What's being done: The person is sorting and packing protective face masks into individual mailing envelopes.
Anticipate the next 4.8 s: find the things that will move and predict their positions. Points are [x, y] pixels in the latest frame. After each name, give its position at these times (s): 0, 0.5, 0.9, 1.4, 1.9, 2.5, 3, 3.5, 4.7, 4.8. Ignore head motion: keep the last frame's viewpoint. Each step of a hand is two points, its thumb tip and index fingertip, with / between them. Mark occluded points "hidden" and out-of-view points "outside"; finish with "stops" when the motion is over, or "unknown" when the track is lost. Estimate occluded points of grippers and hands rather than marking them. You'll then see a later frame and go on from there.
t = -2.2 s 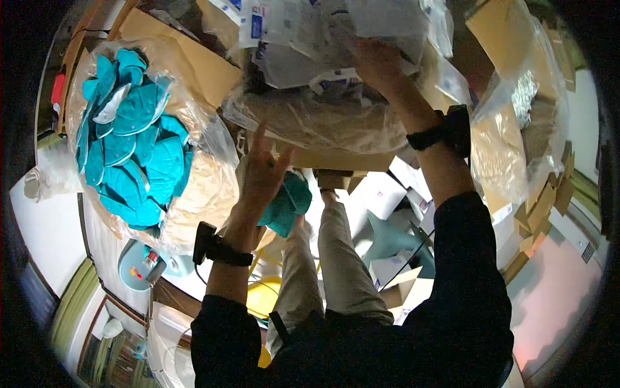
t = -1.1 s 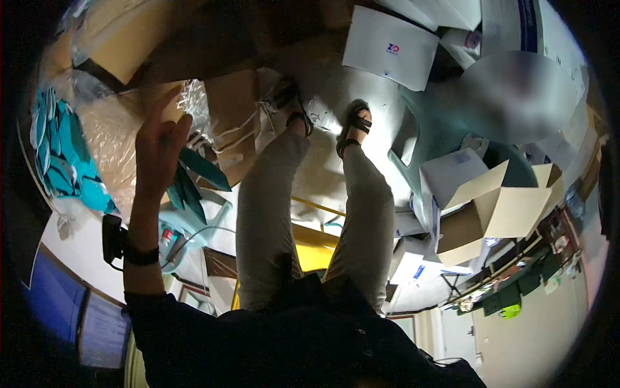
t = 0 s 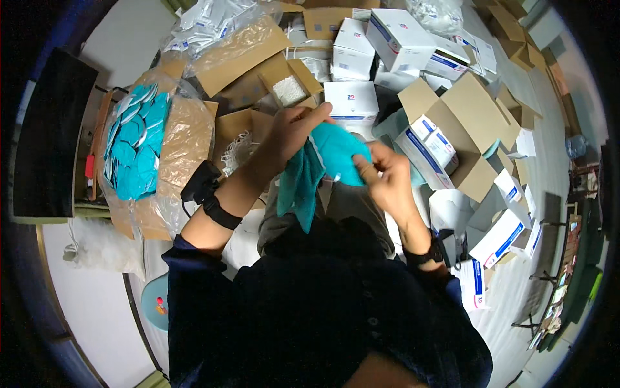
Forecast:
teal face mask: [339, 153] [409, 107] [396, 95] [369, 80] [370, 83] [338, 137] [362, 141] [364, 143] hidden hidden
teal face mask: hidden hidden [324, 181] [324, 181] [324, 181] [324, 181] [324, 181] [324, 181] [324, 168] [324, 166]
teal face mask: [300, 182] [334, 217] [321, 192] stops
left hand: [329, 113]/[331, 121] [360, 192]/[356, 180] [369, 112]/[362, 101] [368, 112]/[366, 109] [278, 88]/[291, 109] [319, 116]/[318, 134] [318, 148]/[311, 166] [297, 165]/[289, 179] [311, 173]/[311, 167] [311, 172]/[310, 167]
right hand: [356, 163]/[353, 157] [427, 119]/[423, 119] [416, 102]/[411, 102] [386, 85]/[381, 88] [390, 98]/[387, 102] [329, 130]/[331, 129] [373, 100]/[381, 109] [395, 99]/[396, 106] [354, 140]/[356, 140] [351, 142]/[353, 142]

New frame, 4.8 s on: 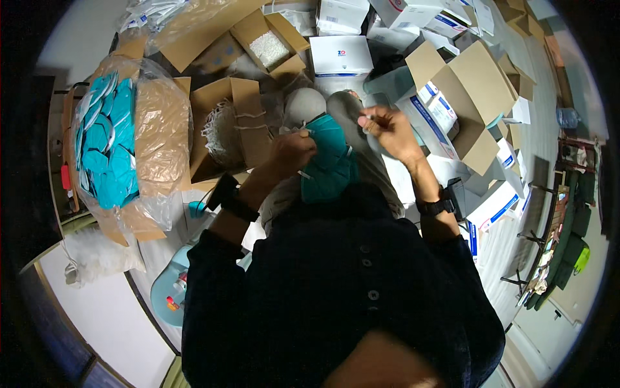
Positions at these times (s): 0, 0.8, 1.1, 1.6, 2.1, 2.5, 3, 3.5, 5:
teal face mask: [326, 140] [346, 86] [356, 83] [358, 73] [345, 108] [342, 109] [349, 120] [349, 116] hidden
teal face mask: hidden [318, 158] [318, 158] [318, 158] [318, 158] [318, 158] [318, 158] [318, 158] [342, 102]
left hand: [314, 149]/[313, 144] [317, 116]/[312, 111] [329, 105]/[327, 98] [346, 126]/[347, 127] [327, 108]/[335, 123] [339, 112]/[340, 127] [360, 121]/[359, 139] [341, 129]/[346, 144] [285, 107]/[287, 110]
right hand: [364, 119]/[364, 117] [374, 99]/[368, 92] [384, 92]/[377, 85] [388, 82]/[379, 77] [389, 99]/[385, 80] [347, 122]/[343, 117] [381, 88]/[382, 86] [378, 77]/[372, 88] [357, 107]/[356, 110]

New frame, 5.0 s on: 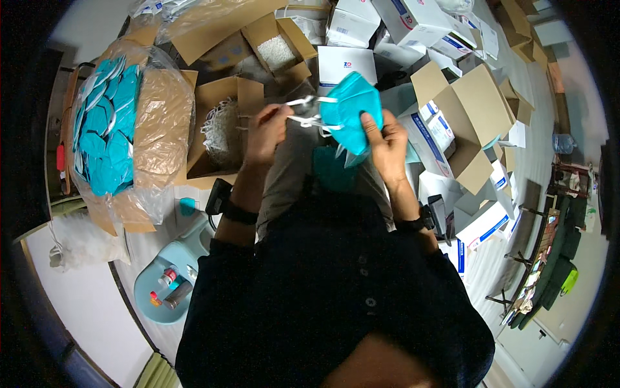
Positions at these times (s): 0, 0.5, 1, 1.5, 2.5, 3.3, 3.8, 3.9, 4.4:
teal face mask: hidden hidden [382, 151] [399, 153] hidden hidden hidden hidden hidden
teal face mask: [351, 112] [361, 113] [381, 110] [358, 129] [357, 137] [353, 127] [384, 128] [387, 138] [391, 146]
left hand: [289, 112]/[291, 115] [332, 109]/[331, 107] [348, 137]/[349, 132] [310, 100]/[328, 123] [359, 142]/[354, 154] [339, 131]/[353, 153] [294, 130]/[300, 134] [288, 125]/[294, 127] [327, 137]/[327, 121]
right hand: [361, 118]/[360, 121] [381, 106]/[375, 111] [397, 99]/[391, 105] [384, 111]/[396, 99] [377, 106]/[376, 95] [365, 104]/[358, 99] [417, 106]/[410, 108] [416, 114]/[408, 116] [425, 138]/[411, 133]

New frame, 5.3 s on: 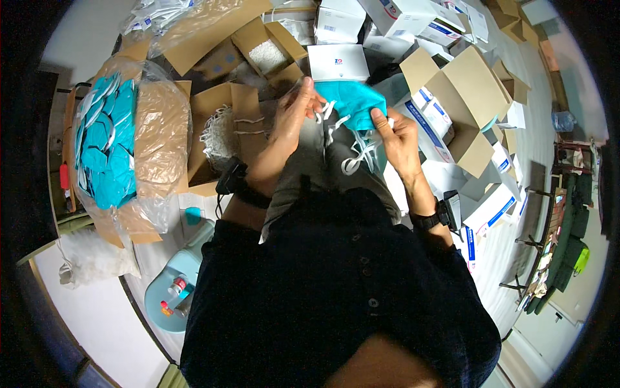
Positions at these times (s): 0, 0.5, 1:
teal face mask: [366, 150] [370, 151] [379, 151]
teal face mask: [352, 104] [353, 101] [364, 104]
left hand: [309, 81]/[320, 94] [343, 124]/[335, 124] [326, 132]/[332, 132]

